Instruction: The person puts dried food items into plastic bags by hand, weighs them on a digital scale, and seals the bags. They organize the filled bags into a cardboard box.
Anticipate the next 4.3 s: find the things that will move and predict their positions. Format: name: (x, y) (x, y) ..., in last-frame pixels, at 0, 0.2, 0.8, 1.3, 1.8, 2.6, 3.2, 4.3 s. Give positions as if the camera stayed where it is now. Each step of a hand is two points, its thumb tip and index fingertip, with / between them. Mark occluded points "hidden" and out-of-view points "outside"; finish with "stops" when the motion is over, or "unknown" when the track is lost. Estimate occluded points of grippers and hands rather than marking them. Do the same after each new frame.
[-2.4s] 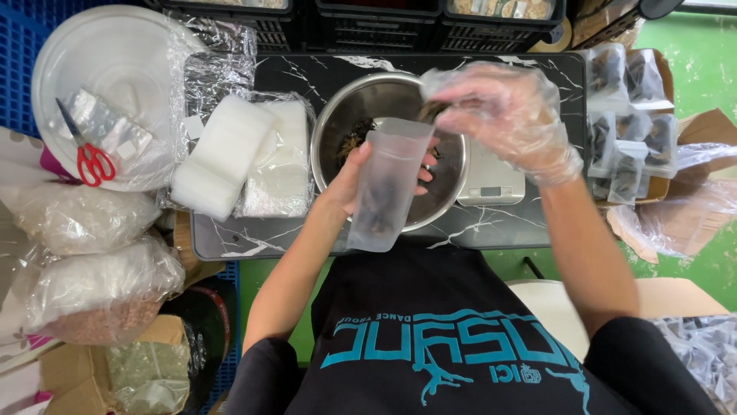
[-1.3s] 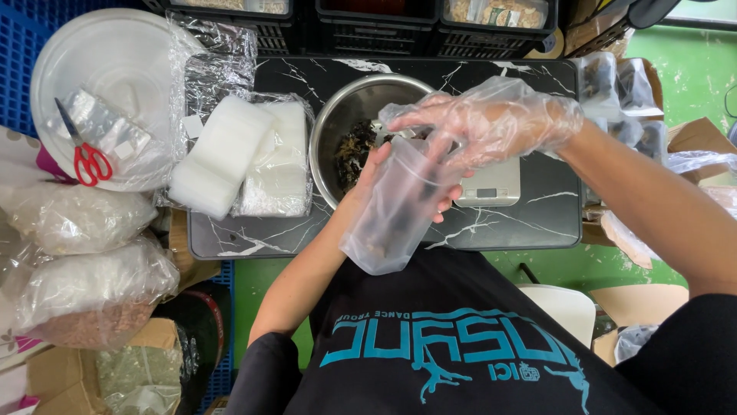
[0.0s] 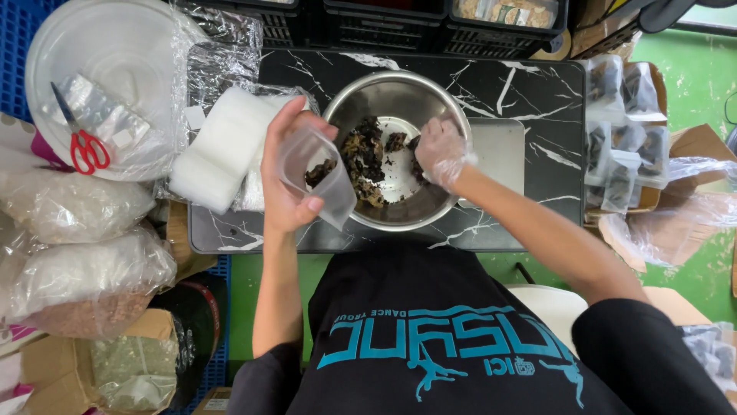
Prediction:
translucent plastic pouch: (318, 175) (331, 171) (395, 163) (402, 153) (397, 150) (415, 175) (408, 187) (521, 153)
small dark dried food piece: (416, 145) (417, 148) (432, 142) hidden hidden hidden hidden hidden
left hand: (327, 204)/(298, 98) (359, 199)/(305, 101) (419, 191)/(388, 129) (451, 196)/(468, 144) (450, 199)/(480, 153) (409, 183)/(396, 146) (400, 195)/(385, 146) (318, 145)/(324, 136)
right hand: (434, 145)/(434, 142) (418, 156)/(421, 147) (426, 151)/(422, 141) (473, 176)/(465, 167) (422, 176)/(411, 166) (416, 190)/(402, 147) (433, 187)/(427, 151) (542, 140)/(567, 158)

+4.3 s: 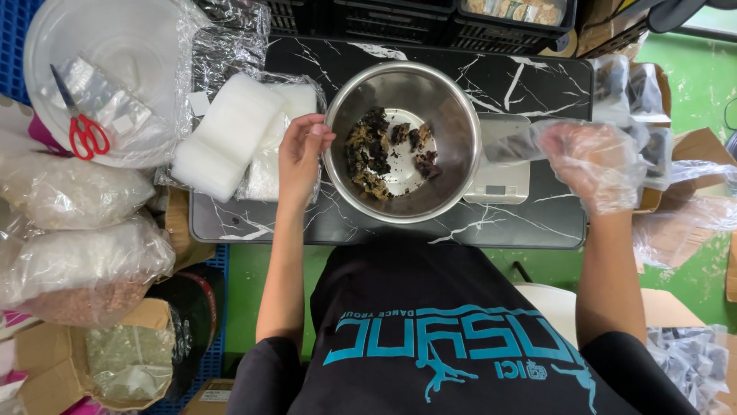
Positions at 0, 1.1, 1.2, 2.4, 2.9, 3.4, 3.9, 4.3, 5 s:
translucent plastic pouch: (524, 142) (540, 140) (540, 140) (540, 140) (540, 140) (520, 169) (520, 152) (518, 146) (518, 146)
tan dried food piece: (371, 184) (371, 184) (371, 184) (362, 184) (635, 96) (603, 161) (512, 154) (517, 152) (524, 149)
left hand: (319, 128)/(325, 120) (376, 149)/(376, 132) (377, 150)/(378, 139) (395, 126)/(368, 99) (481, 159)/(477, 119) (534, 197)/(523, 133) (538, 185)/(520, 113) (518, 187)/(506, 94) (282, 120)/(275, 99)
right hand: (546, 128)/(570, 147) (382, 133)/(384, 137) (382, 144)/(391, 146) (371, 191)/(376, 187) (615, 111)/(638, 107) (578, 163)/(613, 155) (568, 172)/(592, 161) (562, 152)/(563, 153) (411, 154)/(404, 155)

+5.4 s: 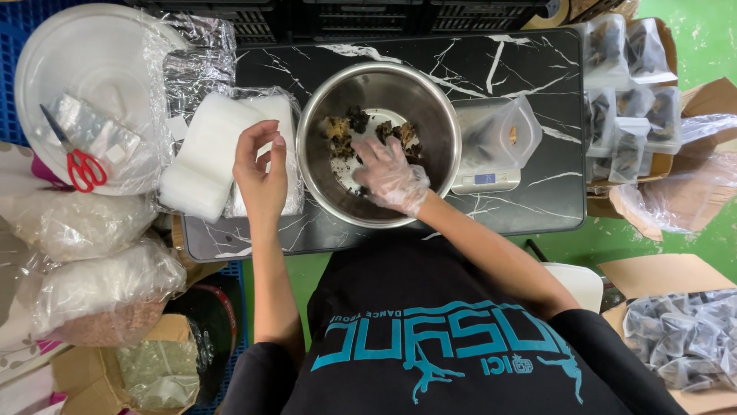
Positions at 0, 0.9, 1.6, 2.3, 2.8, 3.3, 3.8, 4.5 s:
translucent plastic pouch: (506, 135) (516, 145) (513, 136) (513, 136) (531, 139) (534, 133) (521, 151) (520, 149)
dark dried food clump: (366, 191) (585, 140) (525, 134) (525, 134) hidden hidden hidden hidden
left hand: (278, 141)/(274, 125) (520, 182)/(529, 106) (509, 167)/(485, 75) (450, 127)/(428, 73) (534, 181)/(527, 94) (518, 191)/(508, 133) (513, 202)/(512, 142) (402, 210)/(409, 189)
right hand: (367, 179)/(355, 179) (584, 148)/(597, 110) (628, 138)/(624, 131) (553, 132)/(552, 118) (579, 132)/(570, 100) (411, 134)/(408, 116) (376, 184)/(370, 175) (393, 171)/(388, 167)

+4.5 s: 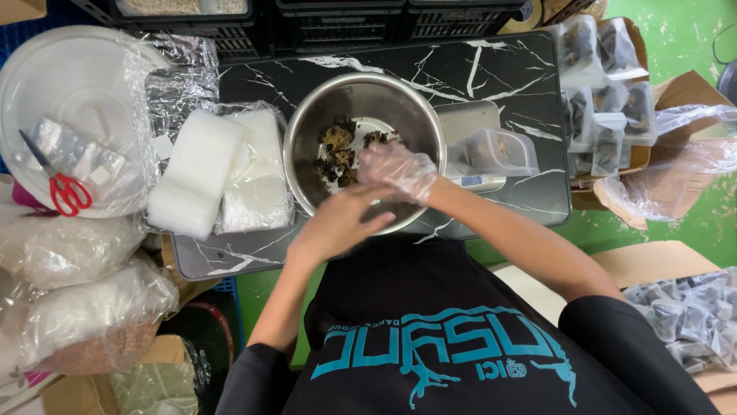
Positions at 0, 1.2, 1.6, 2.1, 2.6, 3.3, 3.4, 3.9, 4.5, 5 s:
dark brown dried food piece: hidden (411, 161) (391, 169) (381, 158) (372, 184) (386, 156) (417, 148) (535, 148) (527, 151) (517, 148)
left hand: (392, 218)/(398, 196) (393, 168)/(400, 173) (368, 156)/(382, 176) (393, 168)/(378, 145) (388, 182)/(377, 192) (364, 155)/(364, 187) (360, 165)/(356, 191) (369, 198)/(365, 194) (367, 193)/(365, 191) (370, 179)/(372, 179)
right hand: (382, 179)/(377, 175) (408, 173)/(397, 154) (420, 164)/(389, 154) (391, 160)/(385, 155) (388, 184)/(382, 189) (395, 168)/(399, 148) (426, 167)/(440, 143) (529, 156)/(546, 140) (532, 152)/(540, 148) (555, 148)/(543, 141)

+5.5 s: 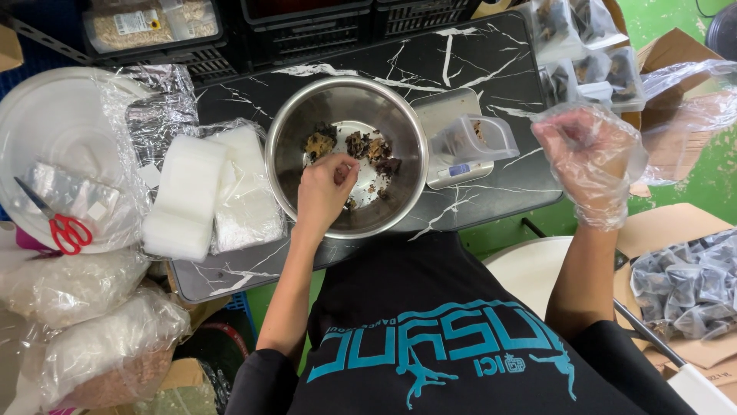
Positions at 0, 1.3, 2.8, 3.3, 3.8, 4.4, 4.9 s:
translucent plastic pouch: (476, 139) (478, 138) (433, 146) (423, 151) (483, 111) (477, 122) (485, 124)
left hand: (357, 168)/(356, 171) (359, 173)/(354, 164) (389, 155)/(377, 119) (392, 154)/(376, 129) (373, 159)/(372, 140) (348, 198)/(391, 185) (354, 176)/(367, 152)
right hand: (538, 118)/(548, 130) (506, 142)/(504, 138) (508, 150)/(488, 135) (502, 99)/(452, 126) (564, 82)/(538, 84) (535, 105)/(521, 99) (409, 187)/(395, 181)

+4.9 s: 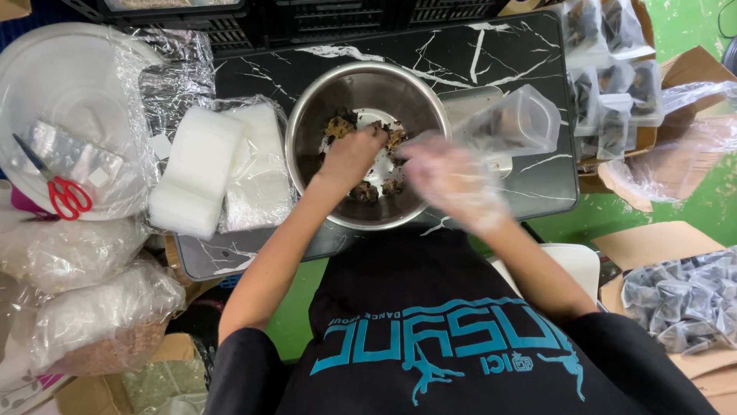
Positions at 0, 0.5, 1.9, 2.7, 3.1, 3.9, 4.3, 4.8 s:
translucent plastic pouch: (512, 123) (512, 123) (512, 123) (512, 123) (512, 123) (505, 124) (475, 148) (437, 153)
brown dried food clump: (364, 193) (357, 187) (537, 126) (531, 126) (531, 126) (512, 119) hidden hidden
left hand: (367, 167)/(383, 143) (354, 165)/(358, 141) (404, 192)/(409, 174) (403, 194)/(408, 177) (402, 195)/(405, 179) (402, 183)/(405, 167) (489, 136)/(491, 99) (438, 112)/(439, 112)
right hand: (428, 184)/(413, 176) (374, 192)/(374, 182) (540, 115)/(552, 110) (571, 118)/(569, 120) (572, 121)/(570, 123) (519, 145)/(521, 149) (510, 147)/(526, 120) (465, 116)/(459, 117)

